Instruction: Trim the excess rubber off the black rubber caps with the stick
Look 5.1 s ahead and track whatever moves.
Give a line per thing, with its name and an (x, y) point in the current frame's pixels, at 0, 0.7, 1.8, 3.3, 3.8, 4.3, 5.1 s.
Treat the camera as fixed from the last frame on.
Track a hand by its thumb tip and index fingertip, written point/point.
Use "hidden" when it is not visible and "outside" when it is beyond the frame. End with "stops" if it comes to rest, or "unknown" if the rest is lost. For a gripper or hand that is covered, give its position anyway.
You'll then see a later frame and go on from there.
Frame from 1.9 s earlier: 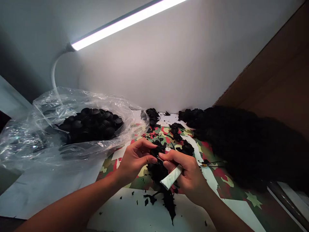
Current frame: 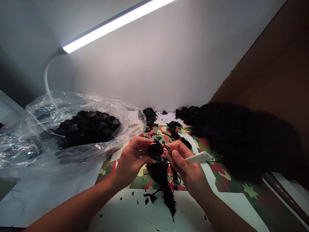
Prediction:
white stick tool: (197, 158) (186, 148) (192, 150) (211, 159) (207, 170) (213, 146) (188, 171)
red and silver cutter: (170, 152) hidden (182, 157) (203, 174) (196, 166) (206, 163) (171, 170)
black rubber cap: (155, 151) (158, 155) (165, 165) (155, 151) (154, 150) (155, 150) (156, 157)
left hand: (155, 160)/(151, 145) (159, 163)/(155, 152) (162, 164)/(158, 164) (153, 152)/(154, 144) (153, 154)/(155, 141) (154, 155)/(156, 141) (160, 165)/(159, 149)
right hand: (171, 150)/(164, 152) (170, 150)/(172, 159) (176, 157)/(176, 169) (198, 150)/(192, 149) (203, 175)/(204, 175) (203, 152)/(193, 151) (171, 163)/(162, 160)

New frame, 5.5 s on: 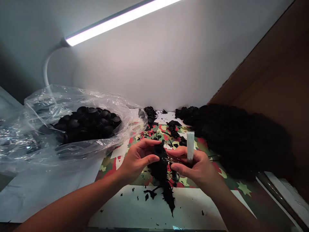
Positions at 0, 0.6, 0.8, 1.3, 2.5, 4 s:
white stick tool: (190, 147) (181, 157) (182, 157) (184, 158) (190, 159) (176, 175)
right hand: (171, 164)/(167, 155) (166, 162)/(164, 162) (166, 161)/(166, 167) (166, 161)/(167, 169) (167, 159)/(163, 160) (163, 163)/(160, 166)

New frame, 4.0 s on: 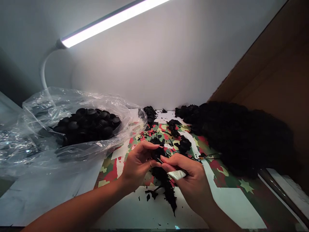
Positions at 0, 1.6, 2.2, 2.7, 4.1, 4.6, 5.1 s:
white stick tool: (177, 175) (182, 140) (174, 139) (191, 126) (167, 147) (184, 128) (177, 148)
black rubber cap: (158, 155) (154, 149) (156, 157) (161, 174) (154, 151) (156, 160) (151, 148)
left hand: (162, 162)/(157, 149) (160, 156)/(153, 147) (165, 158)/(157, 159) (170, 175)/(164, 171) (161, 156)/(155, 154) (162, 159)/(158, 160) (156, 148)/(149, 150)
right hand: (164, 162)/(160, 165) (163, 142)/(162, 145) (161, 146)/(162, 151) (170, 138)/(173, 143) (163, 149)/(162, 155) (176, 136)/(177, 141) (162, 149)/(158, 149)

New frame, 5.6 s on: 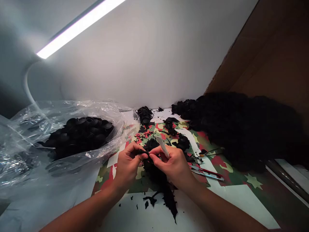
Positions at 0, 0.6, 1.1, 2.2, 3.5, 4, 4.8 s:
white stick tool: (163, 147) (175, 132) (189, 137) (184, 171) (178, 165) (190, 154) (179, 177)
black rubber cap: (143, 153) (141, 155) (142, 156) (144, 157) (146, 166) (146, 153) (148, 154)
left hand: (149, 153)/(144, 155) (150, 156)/(145, 158) (152, 158)/(147, 158) (153, 160)/(147, 161) (153, 170)/(141, 168) (150, 160)/(149, 148) (152, 158)/(154, 149)
right hand: (152, 154)/(150, 157) (165, 138)/(166, 145) (176, 134)/(164, 148) (154, 159)/(155, 168) (160, 149)/(158, 153) (164, 140)/(161, 147) (157, 150)/(155, 156)

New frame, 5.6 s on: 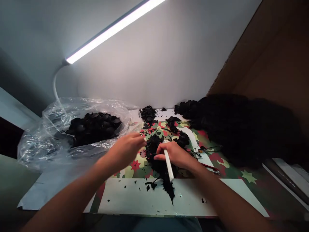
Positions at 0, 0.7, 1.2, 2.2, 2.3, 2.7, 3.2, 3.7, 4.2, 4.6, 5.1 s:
white stick tool: (168, 165) (191, 140) (178, 148) (182, 159) (183, 145) (185, 144) (181, 154) (180, 158) (177, 160) (185, 144) (182, 159)
long black rubber scrap: (168, 186) (172, 161) stops
left hand: (143, 139)/(144, 144) (154, 144)/(153, 137) (153, 145)/(147, 141) (154, 147)/(148, 145) (152, 149)/(146, 145) (151, 143)/(151, 139) (151, 149)/(147, 128) (154, 145)/(148, 144) (154, 149)/(147, 146) (152, 147)/(145, 143) (154, 150)/(148, 145)
right hand: (154, 154)/(160, 156) (171, 129)/(161, 132) (158, 141)/(162, 148) (163, 139)/(164, 146) (170, 134)/(169, 139) (164, 136)/(168, 143) (158, 146)/(160, 151) (158, 145)/(158, 150) (162, 140)/(157, 141) (165, 139)/(168, 145) (157, 147)/(158, 152)

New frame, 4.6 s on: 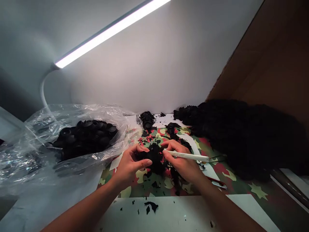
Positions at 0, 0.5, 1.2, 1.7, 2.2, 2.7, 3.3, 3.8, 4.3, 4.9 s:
white stick tool: (188, 157) (186, 177) (186, 163) (167, 180) (167, 181) (171, 179) (158, 173) (172, 157) (162, 180) (158, 175)
black rubber cap: (145, 157) (149, 160) (147, 157) (152, 158) (149, 160) (147, 157) (151, 163) (150, 168) (152, 160) (150, 162)
left hand: (152, 162)/(143, 156) (154, 164)/(147, 159) (150, 162)/(140, 158) (150, 158)/(148, 156) (155, 169)/(154, 157) (150, 161)/(148, 158) (156, 163)/(154, 163) (156, 169)/(153, 170) (153, 165)/(151, 161) (153, 162)/(152, 165)
right hand: (165, 151)/(169, 159) (157, 162)/(158, 168) (165, 153)/(168, 158) (153, 159)/(153, 155) (155, 161)/(154, 162) (153, 159)/(152, 153) (155, 161)/(159, 160) (170, 144)/(169, 147) (154, 161)/(151, 156) (157, 155)/(157, 161)

